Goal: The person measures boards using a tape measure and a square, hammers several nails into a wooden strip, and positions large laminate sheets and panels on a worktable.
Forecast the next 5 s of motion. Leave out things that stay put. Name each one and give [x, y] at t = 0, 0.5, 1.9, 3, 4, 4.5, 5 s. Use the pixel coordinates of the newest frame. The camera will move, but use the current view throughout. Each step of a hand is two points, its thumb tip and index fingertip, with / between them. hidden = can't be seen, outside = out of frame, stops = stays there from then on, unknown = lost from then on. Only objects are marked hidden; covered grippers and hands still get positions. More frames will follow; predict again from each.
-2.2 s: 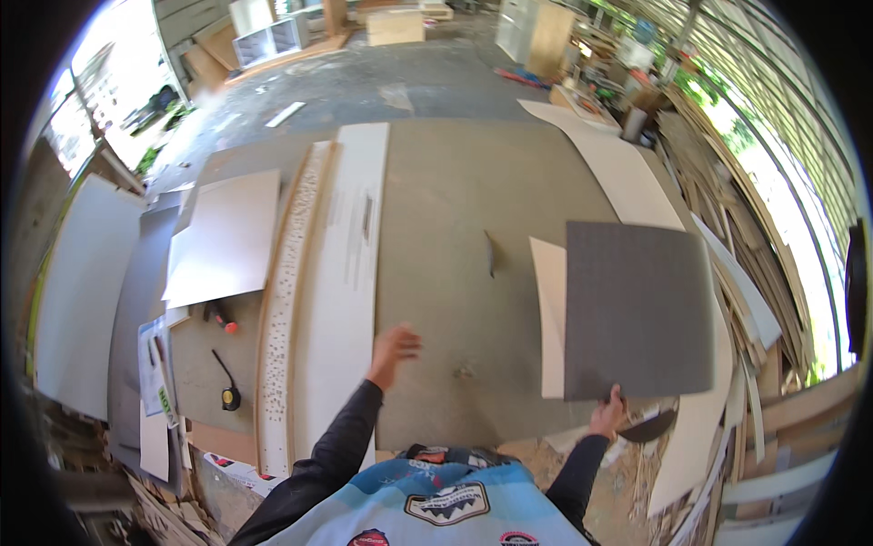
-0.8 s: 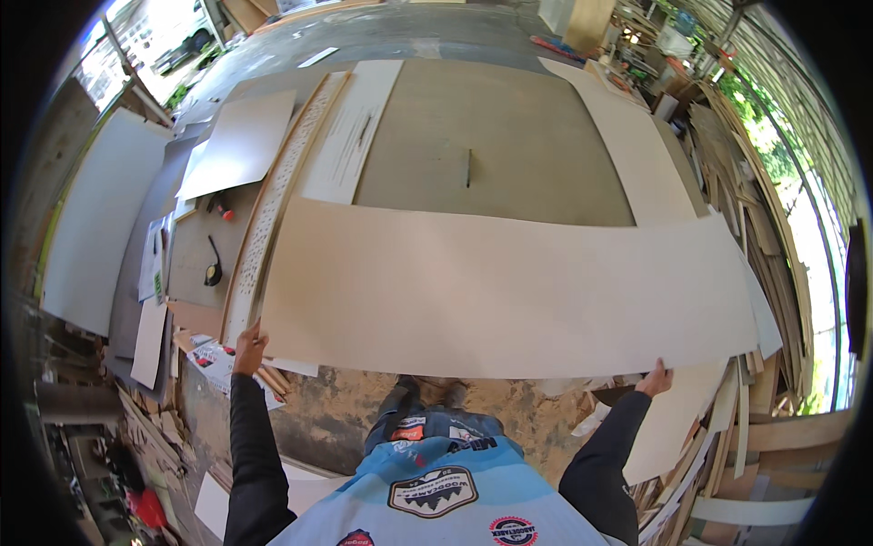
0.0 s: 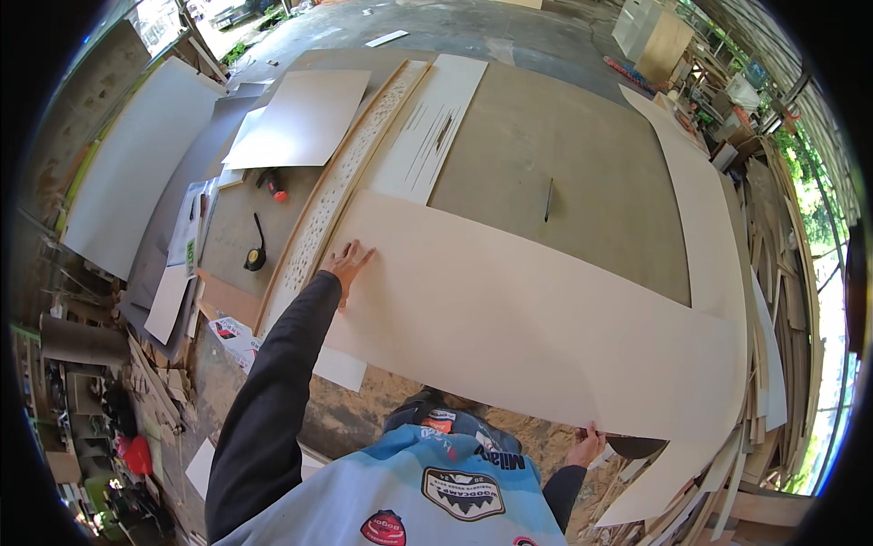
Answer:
cream laminate sheet with dark back: [525, 321] [526, 312] [547, 280] [553, 240] [556, 201] [563, 186] [641, 206]
right hand: [594, 422]/[597, 419] [599, 410]/[598, 410] [578, 348]/[596, 356] [559, 302]/[600, 336] [568, 254]/[610, 288] [570, 237]/[617, 258] [578, 235]/[620, 255]

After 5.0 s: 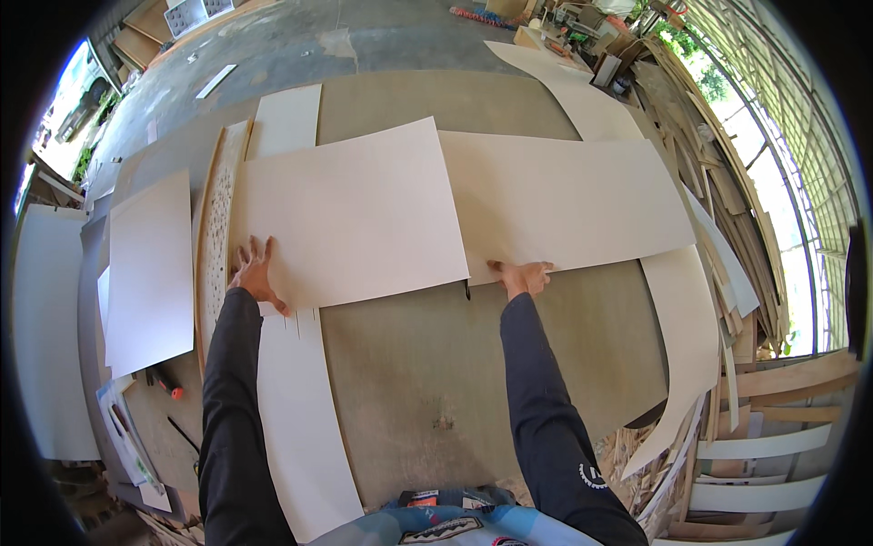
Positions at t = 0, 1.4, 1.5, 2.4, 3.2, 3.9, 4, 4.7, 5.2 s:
cream laminate sheet with dark back: [566, 205] [626, 281] [631, 280] [621, 315] [592, 390] [470, 433] [453, 437] [442, 427] [436, 416]
cream rectangular laminate panel: [352, 218] [324, 210] [322, 199] [146, 257] [145, 283] stops
left hand: [282, 317]/[267, 238] [316, 256]/[322, 255] [313, 241]/[318, 237] [181, 264]/[188, 259] [516, 479]/[518, 461] [322, 531]/[312, 510] [311, 525]/[296, 509] [306, 468]/[293, 397] [312, 456]/[282, 376]
right hand: [502, 267]/[557, 269] [616, 368]/[616, 371] [619, 369]/[619, 372] [616, 399]/[614, 398] [550, 464]/[556, 462] [590, 441]/[587, 436] [584, 445]/[581, 440] [571, 456]/[568, 449] [569, 446]/[570, 438]

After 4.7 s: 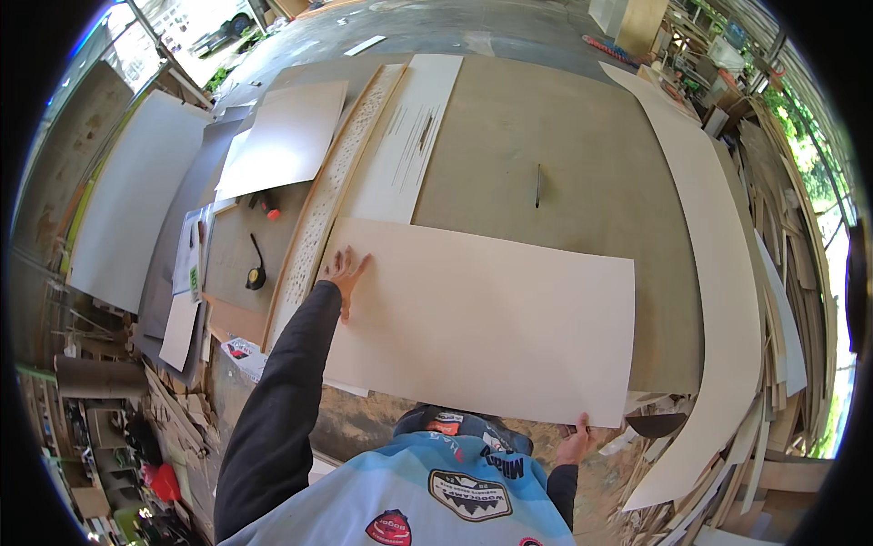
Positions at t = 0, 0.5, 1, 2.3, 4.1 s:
cream laminate sheet with dark back: [480, 321] [479, 304] [481, 297] [484, 263] [495, 212]
left hand: [344, 322]/[368, 255] [357, 306]/[369, 232] unknown
right hand: [586, 414]/[586, 410] [588, 398]/[591, 395] [595, 380]/[615, 386] [569, 336]/[567, 268] [575, 295]/[569, 247]

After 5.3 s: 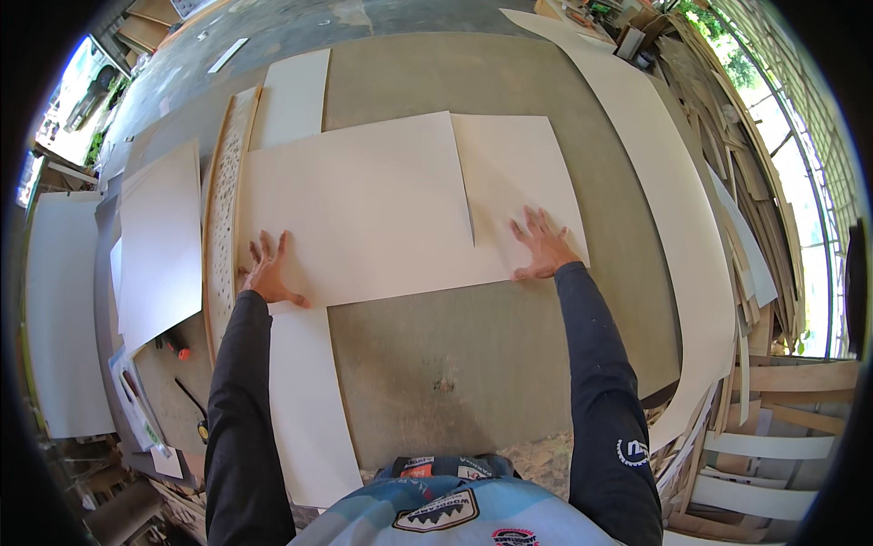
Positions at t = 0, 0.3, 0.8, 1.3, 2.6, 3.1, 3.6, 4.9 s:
cream laminate sheet with dark back: [416, 207] [414, 195] [516, 170] [588, 211] [610, 281] [604, 285] [605, 302] [617, 395]
cream rectangular laminate panel: hidden hidden [361, 181] [359, 172] [350, 175] [208, 209] [161, 242] [151, 227]
left hand: [307, 310]/[283, 232] [304, 296]/[283, 218] [302, 278]/[283, 203] [306, 276]/[284, 212] [297, 225]/[299, 229] [162, 278]/[159, 269] [191, 262]/[198, 254] [550, 461]/[551, 444]
right hand: [517, 281]/[513, 223] [504, 268]/[512, 209] [501, 250]/[510, 193] [557, 281]/[579, 236] [576, 354]/[603, 325] [572, 357]/[597, 327] [564, 376]/[591, 351] [637, 452]/[640, 436]

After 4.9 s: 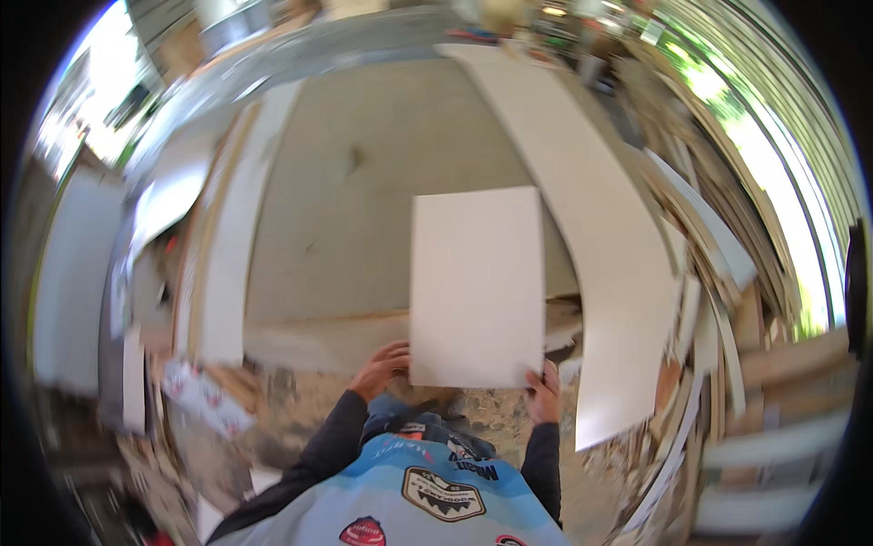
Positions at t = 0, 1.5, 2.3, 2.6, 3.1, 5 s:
cream laminate sheet with dark back: [476, 289] outside hidden hidden hidden hidden
long cream laminate strip with dark back: [600, 218] [600, 218] [600, 218] [600, 218] [571, 233] [599, 214]
left hand: [406, 358]/[414, 346] outside [362, 500]/[358, 495] [424, 412]/[422, 405] [534, 301]/[533, 299] [541, 126]/[538, 129]
right hand: [528, 374]/[533, 357] [409, 482]/[409, 475] [515, 418]/[516, 417] [576, 391]/[567, 398] [582, 387]/[576, 389] unknown

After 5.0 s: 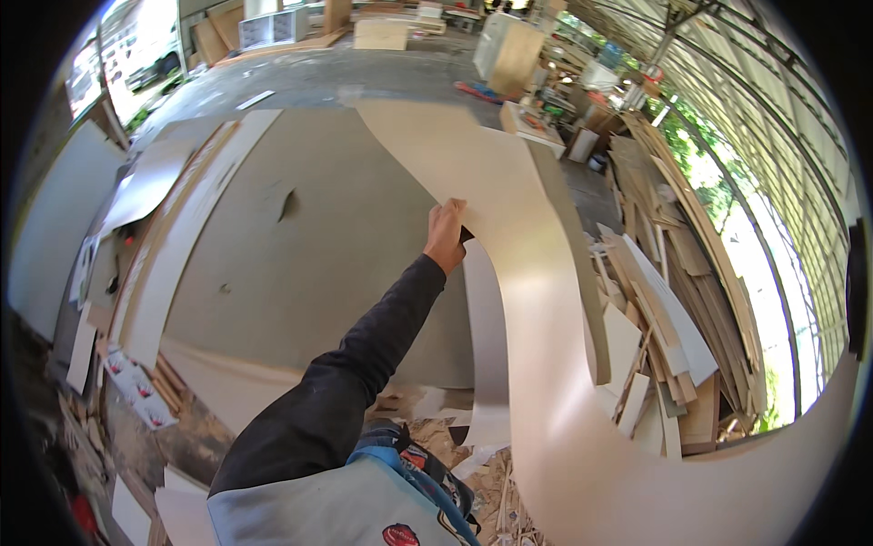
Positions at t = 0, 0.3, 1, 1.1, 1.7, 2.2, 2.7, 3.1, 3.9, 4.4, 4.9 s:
long cream laminate strip with dark back: [543, 300] [522, 315] [361, 382] [351, 388] [291, 350] [264, 340] [278, 335] [242, 312] [208, 283] [221, 273] [232, 260]
left hand: [458, 201]/[459, 204] [335, 276]/[342, 258] [220, 428]/[217, 415] [216, 424]/[216, 411] [263, 394]/[268, 395] [272, 404]/[270, 405] [205, 388]/[203, 390] [174, 359]/[180, 301] [169, 337]/[178, 278] [171, 328]/[179, 270] [170, 319]/[181, 262]

